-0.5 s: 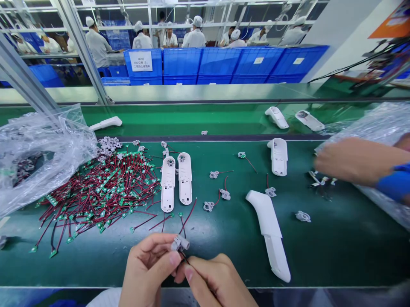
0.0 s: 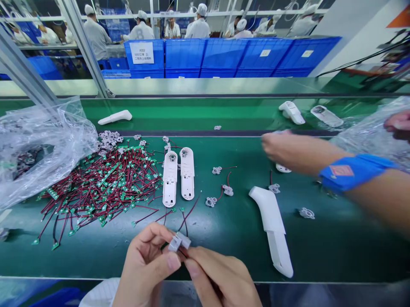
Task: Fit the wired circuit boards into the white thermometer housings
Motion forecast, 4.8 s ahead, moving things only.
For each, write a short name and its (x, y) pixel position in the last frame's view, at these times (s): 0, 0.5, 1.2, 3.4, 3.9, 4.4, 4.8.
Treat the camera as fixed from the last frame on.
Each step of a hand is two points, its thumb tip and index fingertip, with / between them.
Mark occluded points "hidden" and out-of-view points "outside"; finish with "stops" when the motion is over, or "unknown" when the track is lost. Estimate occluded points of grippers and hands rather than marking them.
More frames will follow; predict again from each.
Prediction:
grey sensor holder with wired circuit board: (180, 242) (174, 238) (195, 260) hidden hidden (64, 158) (82, 158)
white thermometer housing: (115, 117) (115, 117) (115, 117) hidden (159, 115) (105, 181) (112, 190)
left hand: (179, 253)/(172, 246) (172, 242)/(170, 238) (198, 272)/(179, 244) (146, 138)/(146, 130) unknown

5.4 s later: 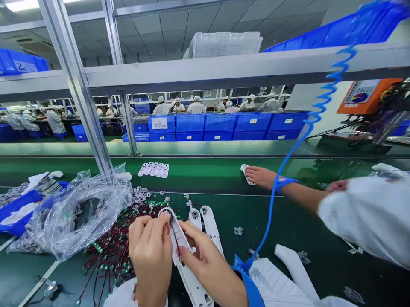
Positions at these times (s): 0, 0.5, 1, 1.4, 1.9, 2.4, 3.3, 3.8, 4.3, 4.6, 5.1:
grey sensor holder with wired circuit board: (168, 219) (169, 215) (171, 217) (175, 218) (183, 227) (188, 236) (188, 239) (198, 239) (201, 234) (199, 230) (198, 234)
white thermometer housing: (184, 260) (187, 259) (190, 261) (194, 260) (200, 268) (212, 278) (215, 284) (208, 278) (205, 296) (201, 289) (199, 296)
left hand: (164, 218)/(169, 216) (168, 213)/(167, 215) (171, 216)/(172, 225) (173, 213)/(173, 223) (176, 227)/(181, 223) (184, 232)/(183, 221) (186, 230)/(185, 226) (200, 247)/(190, 218) (205, 253)/(198, 219) (202, 254)/(195, 215) (195, 245)/(194, 222)
right hand: (179, 246)/(166, 218) (182, 242)/(170, 215) (186, 244)/(172, 218) (186, 240)/(174, 217) (185, 227)/(175, 214) (193, 230)/(175, 226) (198, 239)/(194, 235) (203, 238)/(199, 244) (208, 231)/(202, 241) (204, 228)/(202, 234) (211, 250)/(207, 247)

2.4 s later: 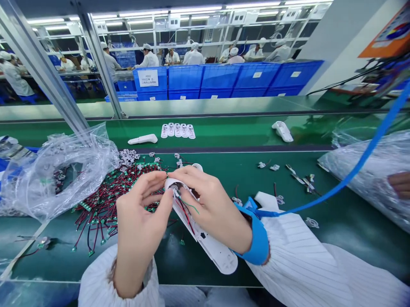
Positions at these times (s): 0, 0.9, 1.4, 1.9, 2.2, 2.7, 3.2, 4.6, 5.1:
grey sensor holder with wired circuit board: (176, 191) (177, 194) (188, 194) (191, 188) (189, 184) (189, 188) (198, 196) hidden hidden
white thermometer housing: (201, 229) (204, 232) (197, 228) (193, 242) (189, 237) (188, 244) (197, 250) (194, 261) (198, 267)
left hand: (172, 188)/(171, 177) (174, 186)/(174, 182) (189, 201)/(180, 173) (194, 206)/(189, 174) (192, 207)/(185, 170) (184, 199)/(184, 178) (191, 207)/(193, 186) unknown
right hand: (182, 185)/(161, 183) (188, 193)/(183, 190) (194, 192)/(189, 198) (200, 185)/(192, 195) (196, 182)/(192, 188) (202, 204)/(197, 201) (197, 227)/(197, 244) (208, 277)/(195, 226) (216, 296)/(194, 230)

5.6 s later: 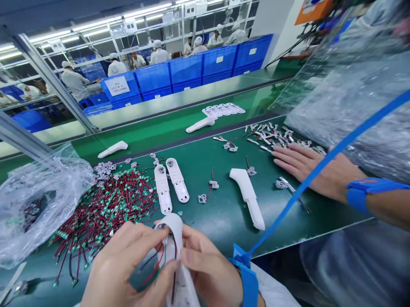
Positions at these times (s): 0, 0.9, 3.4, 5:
grey sensor holder with wired circuit board: (163, 235) (211, 243) hidden hidden
white thermometer housing: (113, 149) (113, 149) (162, 133) (182, 158)
left hand: (170, 259)/(175, 240) (199, 236)/(200, 218) (171, 130)/(169, 131) (93, 194)/(99, 196)
right hand: (178, 252)/(157, 235) (244, 261)/(196, 245) (324, 191)/(302, 194) unknown

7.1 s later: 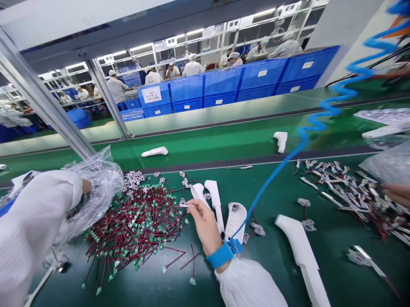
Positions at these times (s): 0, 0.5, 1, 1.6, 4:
small sensor with coloured wires: (185, 205) (212, 203) (213, 200) (221, 199) (223, 246)
small grey plastic holder: hidden (181, 200) (181, 200) (176, 190) (199, 226)
right hand: (188, 202)/(187, 203) (219, 196)/(217, 198) (224, 197)/(220, 199) (231, 197)/(228, 199) unknown

